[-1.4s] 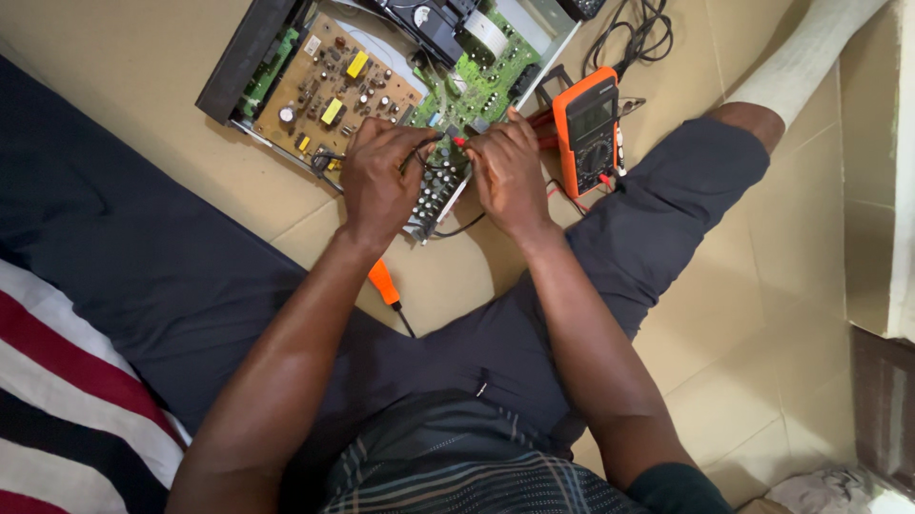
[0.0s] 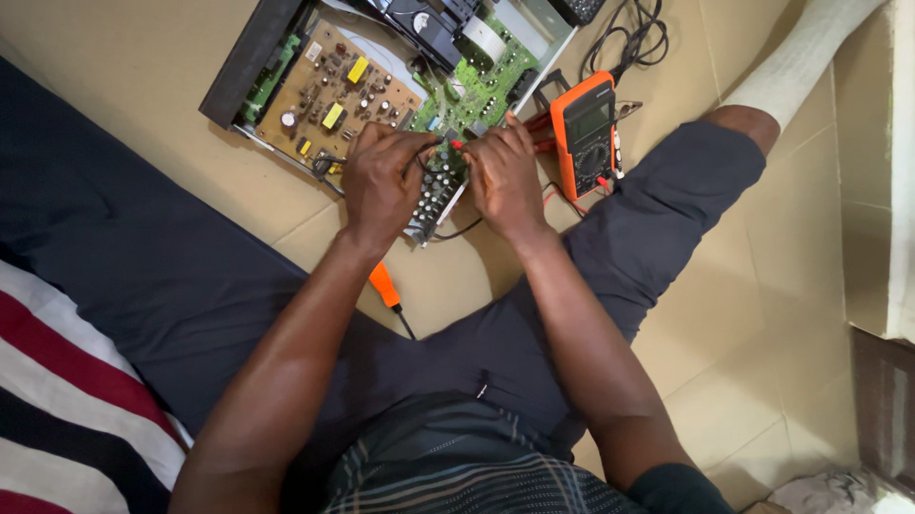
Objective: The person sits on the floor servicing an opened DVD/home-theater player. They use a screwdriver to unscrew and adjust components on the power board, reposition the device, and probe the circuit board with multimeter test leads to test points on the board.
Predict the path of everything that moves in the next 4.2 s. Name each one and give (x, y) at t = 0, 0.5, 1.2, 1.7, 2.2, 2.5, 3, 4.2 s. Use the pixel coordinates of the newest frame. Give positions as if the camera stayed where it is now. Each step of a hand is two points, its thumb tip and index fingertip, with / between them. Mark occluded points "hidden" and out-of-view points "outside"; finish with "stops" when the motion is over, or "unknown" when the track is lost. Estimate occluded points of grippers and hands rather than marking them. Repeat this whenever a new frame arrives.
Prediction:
red multimeter test probe: (459, 146) (460, 146) (459, 145) (462, 146) (464, 148) (466, 148) (483, 147) (501, 121)
black multimeter test probe: (432, 141) (433, 141) (432, 142) (436, 142) (438, 146) (442, 143) (440, 145) (470, 105)
left hand: (427, 149)/(430, 135) (427, 149)/(433, 135) (428, 150)/(432, 136) (424, 152)/(435, 136) (430, 154)/(439, 136) (432, 156)/(441, 138) (435, 156)/(438, 143) (462, 117)/(470, 96)
right hand: (468, 156)/(467, 150) (470, 155)/(468, 151) (469, 156)/(469, 150) (468, 155)/(467, 149) (466, 160)/(469, 153) (466, 166)/(470, 155) (482, 154)/(479, 141) (500, 128)/(501, 119)

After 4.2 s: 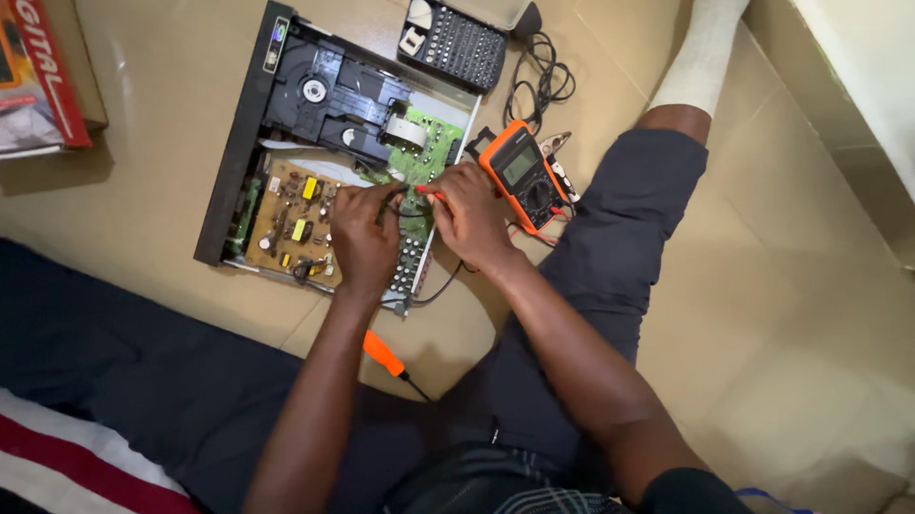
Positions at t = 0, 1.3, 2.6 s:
red multimeter test probe: (430, 191) (426, 187) (421, 172)
right hand: (431, 198)/(430, 190) (427, 195)/(427, 185) (425, 176)/(421, 155)

